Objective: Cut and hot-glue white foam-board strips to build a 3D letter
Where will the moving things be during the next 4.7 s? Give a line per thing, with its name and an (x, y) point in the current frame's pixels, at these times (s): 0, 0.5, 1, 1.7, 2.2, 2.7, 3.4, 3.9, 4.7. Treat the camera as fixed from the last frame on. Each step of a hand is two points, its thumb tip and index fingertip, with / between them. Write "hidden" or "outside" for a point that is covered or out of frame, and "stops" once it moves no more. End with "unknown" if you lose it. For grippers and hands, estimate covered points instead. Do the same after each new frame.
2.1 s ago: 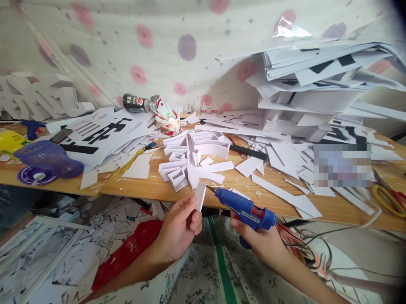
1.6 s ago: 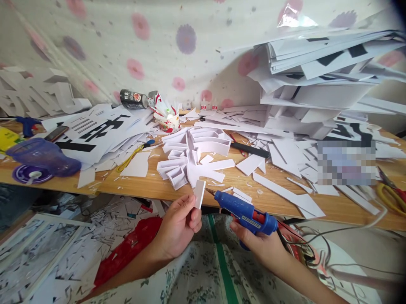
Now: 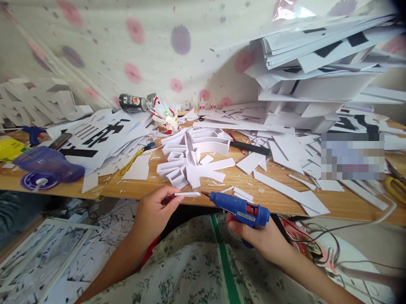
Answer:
blue hot glue gun: (241, 209) (242, 212) (243, 211) (244, 211) (243, 212) (241, 221) (251, 206) (247, 208) (236, 220)
small white foam-board piece: (188, 194) (186, 194) (186, 194) (188, 196) (188, 192) (197, 190) (202, 200) (201, 209) (189, 233)
left hand: (180, 196)/(180, 195) (180, 196)/(181, 194) (179, 196)/(180, 195) (182, 198)/(182, 196) (182, 197)/(181, 199) (193, 197)/(187, 206) (200, 206)/(196, 216) (195, 210)/(192, 223) (183, 223)/(180, 230)
right hand: (229, 222)/(233, 223) (229, 223)/(236, 228) (228, 224)/(234, 225) (231, 225)/(236, 226) (230, 225)/(233, 224) (226, 236)/(227, 236) (238, 224)/(235, 223) (251, 233)/(242, 239) (245, 246)/(236, 257)

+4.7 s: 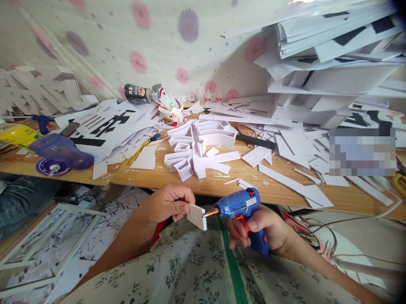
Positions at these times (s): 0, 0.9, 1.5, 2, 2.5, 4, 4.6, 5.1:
blue hot glue gun: (242, 207) (275, 168) (285, 176) (284, 176) (283, 178) (224, 170) (209, 162) (215, 159)
small white foam-board piece: (197, 216) (201, 165) (202, 167) (204, 169) (204, 169) (196, 170) (194, 169) (188, 170)
left hand: (193, 207)/(188, 215) (195, 162)/(194, 166) (203, 166)/(199, 168) (204, 168)/(200, 171) (203, 167)/(197, 171) (193, 167)/(193, 166) (199, 165)/(194, 168) (179, 173)/(184, 173)
right hand: (251, 230)/(242, 239) (263, 176)/(261, 181) (265, 179)/(264, 179) (264, 179)/(263, 181) (263, 182)/(262, 182) (210, 174)/(210, 171) (203, 173)/(207, 170) (211, 170)/(213, 167)

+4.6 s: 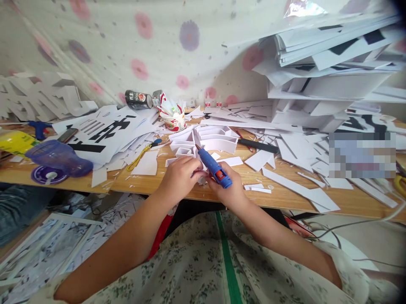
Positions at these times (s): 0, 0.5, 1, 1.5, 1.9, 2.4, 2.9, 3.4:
left hand: (204, 170)/(199, 174) (184, 178)/(189, 179) (195, 188)/(201, 180) (200, 188)/(205, 175) (200, 188)/(205, 175) (201, 189)/(207, 175) (201, 190)/(207, 175) (202, 193)/(206, 176)
right hand: (209, 179)/(212, 176) (217, 175)/(219, 172) (223, 174)/(224, 175) (214, 174)/(215, 172) stops

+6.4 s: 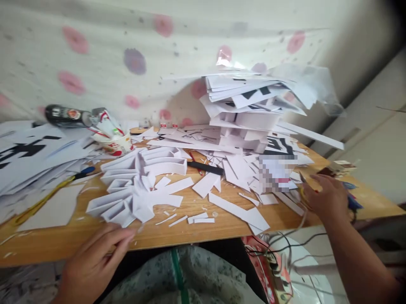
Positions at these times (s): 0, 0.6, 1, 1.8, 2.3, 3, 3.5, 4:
blue hot glue gun: (348, 199) hidden hidden (339, 192) stops
black utility knife: (206, 168) (199, 169) (206, 158) (163, 261) (159, 263) (166, 263) (167, 266) (174, 267)
right hand: (302, 182)/(306, 177) (200, 175)/(197, 169) (206, 167)/(207, 159) (151, 243)/(151, 215) (147, 244)/(147, 218) (151, 241)/(151, 219) (152, 242)/(153, 222) (163, 239)/(166, 219)

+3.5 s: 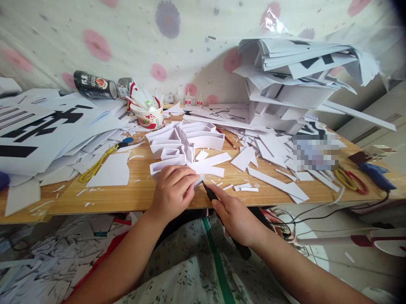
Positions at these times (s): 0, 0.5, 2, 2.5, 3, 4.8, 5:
black utility knife: (226, 220) (233, 219) (299, 233) (284, 240) (272, 245) hidden (252, 191)
bunch of small white foam scraps: (244, 187) (244, 187) (249, 220) (138, 246) hidden hidden hidden
left hand: (192, 181)/(200, 178) (192, 182)/(199, 177) (251, 223)/(242, 222) (137, 244)/(140, 248) (106, 265)/(111, 264) (145, 177)/(143, 167) (167, 177)/(160, 161)
right hand: (213, 199)/(205, 185) (226, 196)/(218, 183) (308, 218)/(285, 193) (285, 231)/(267, 203) (267, 237)/(252, 209) unknown

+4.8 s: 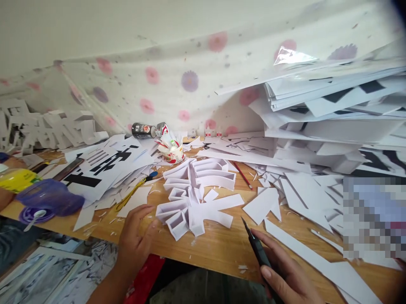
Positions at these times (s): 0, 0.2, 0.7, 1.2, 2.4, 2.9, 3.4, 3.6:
white 3D foam-board letter: (197, 193) (196, 193) (193, 191) (200, 201) (196, 181) stops
black utility knife: hidden (265, 263) (271, 251) (295, 212) (320, 230) stops
translucent glue stick: hidden hidden hidden hidden hidden hidden (247, 274) outside
left hand: (151, 220)/(152, 210) (170, 222)/(166, 204) (176, 224)/(172, 203) (171, 235)/(171, 215) unknown

